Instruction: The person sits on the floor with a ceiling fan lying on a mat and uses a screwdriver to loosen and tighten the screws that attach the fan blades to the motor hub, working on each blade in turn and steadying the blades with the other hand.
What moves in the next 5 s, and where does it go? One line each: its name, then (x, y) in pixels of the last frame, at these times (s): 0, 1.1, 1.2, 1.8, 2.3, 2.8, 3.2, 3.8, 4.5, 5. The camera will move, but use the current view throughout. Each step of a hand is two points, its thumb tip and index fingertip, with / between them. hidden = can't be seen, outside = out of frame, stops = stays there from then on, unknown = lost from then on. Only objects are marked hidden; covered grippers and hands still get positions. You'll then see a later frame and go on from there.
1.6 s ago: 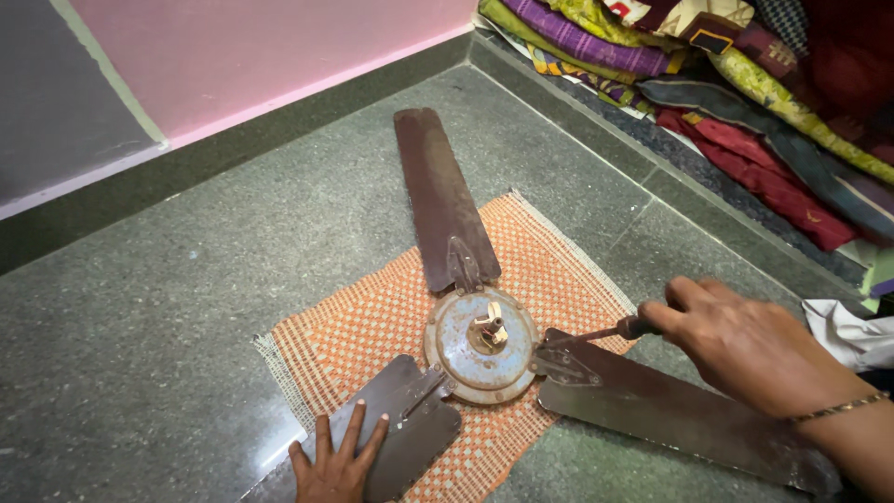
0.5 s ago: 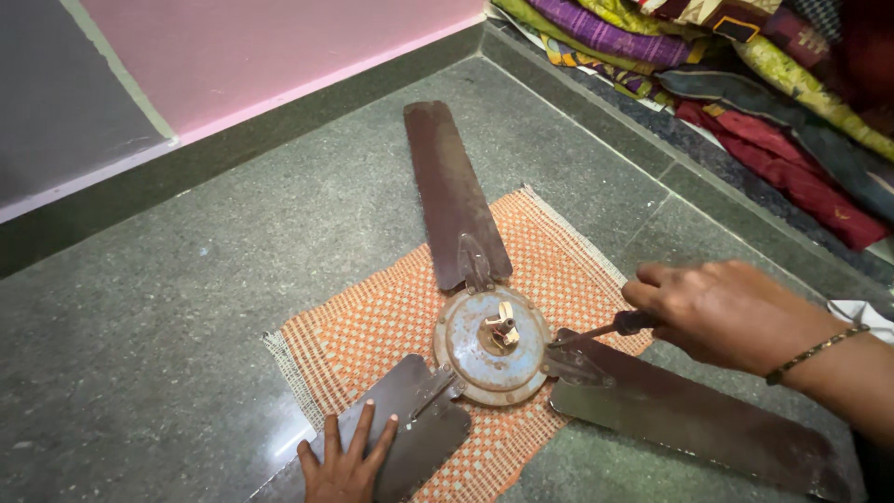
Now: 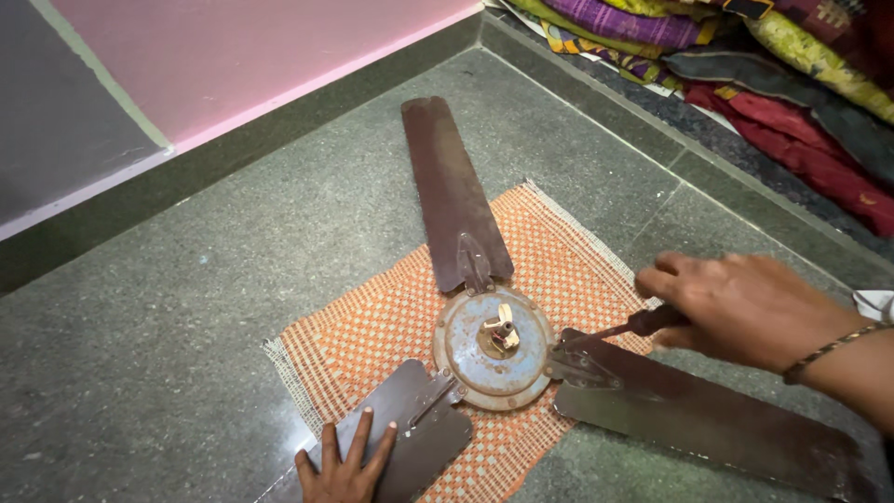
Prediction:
screwdriver with dark handle: (630, 326) hidden hidden hidden hidden hidden hidden hidden hidden (691, 330)
left hand: (375, 458)/(388, 421) (696, 247)/(687, 232) (705, 265)/(696, 254) (677, 280)/(664, 274) (689, 334)/(688, 303) (681, 328)/(669, 307) (703, 321)/(703, 301) (694, 314)/(698, 294) stops
right hand: (658, 339)/(655, 296) (657, 303)/(651, 263) (651, 316)/(650, 288) (651, 316)/(666, 289) (638, 328)/(652, 304) (636, 338)/(642, 316) (654, 333)/(665, 320) (652, 320)/(667, 307) stops

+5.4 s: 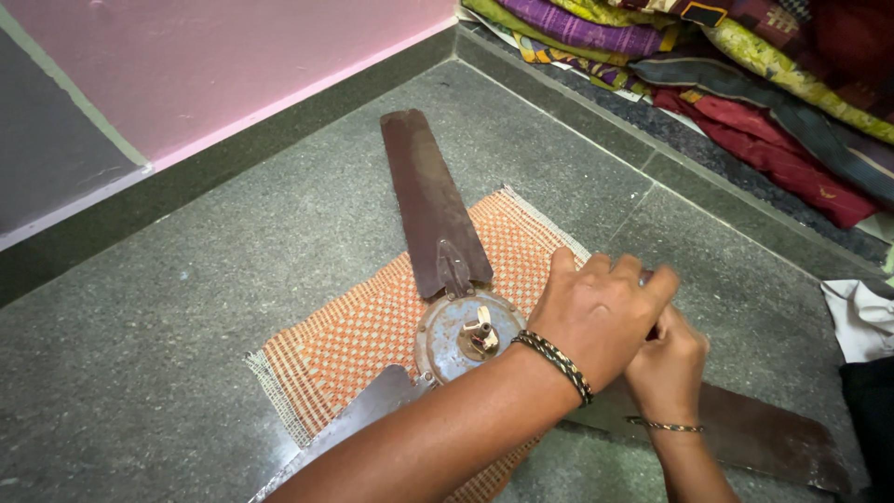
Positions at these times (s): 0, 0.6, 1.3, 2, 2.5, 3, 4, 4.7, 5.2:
screwdriver with dark handle: (651, 331) (652, 333) (637, 298) (601, 316) (607, 317) (614, 325) (606, 319) (594, 315) (587, 311)
left hand: (647, 311)/(650, 293) (649, 311)/(652, 297) (630, 308)/(653, 254) (590, 328)/(592, 318) (601, 333)/(593, 327) (603, 335)/(600, 326) (473, 390)/(467, 319) (453, 371)/(466, 320) (450, 368)/(467, 319)
right hand: (617, 315)/(633, 308) (619, 320)/(635, 311) (626, 314)/(638, 265) (617, 301)/(638, 255) (634, 311)/(649, 281) (640, 334)/(632, 314) (628, 325)/(615, 304) (620, 314)/(604, 304) (604, 319)/(611, 296)

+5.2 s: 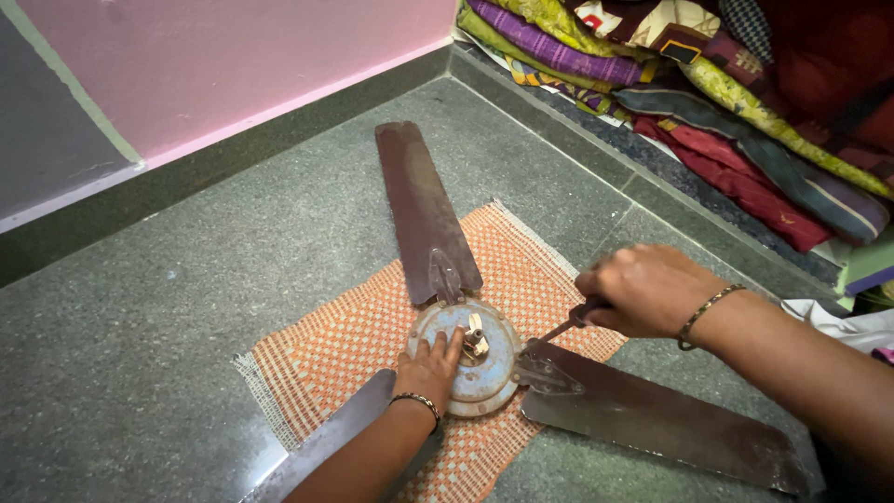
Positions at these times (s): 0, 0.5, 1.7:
screwdriver with dark handle: (576, 319) (583, 330) (506, 410)
left hand: (439, 374)/(458, 326) (440, 373)/(458, 327) (409, 427)/(424, 400)
right hand: (591, 326)/(597, 305) (598, 340)/(597, 313) (490, 426)/(506, 381)

